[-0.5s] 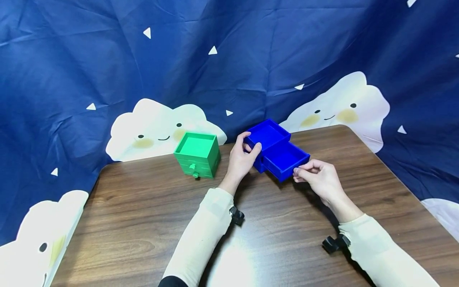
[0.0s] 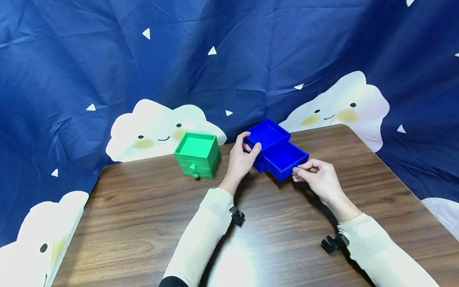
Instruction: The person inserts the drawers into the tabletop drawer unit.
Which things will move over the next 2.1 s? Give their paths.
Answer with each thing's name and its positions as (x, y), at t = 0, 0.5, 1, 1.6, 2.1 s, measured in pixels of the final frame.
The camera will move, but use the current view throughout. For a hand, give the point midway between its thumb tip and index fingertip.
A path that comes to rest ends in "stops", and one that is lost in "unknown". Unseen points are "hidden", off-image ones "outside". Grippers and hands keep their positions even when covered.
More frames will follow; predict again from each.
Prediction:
small blue plastic drawer: (285, 159) (283, 158) (282, 157) (280, 155) (277, 153)
right hand: (299, 170) (297, 168) (293, 166) (289, 162) (285, 157)

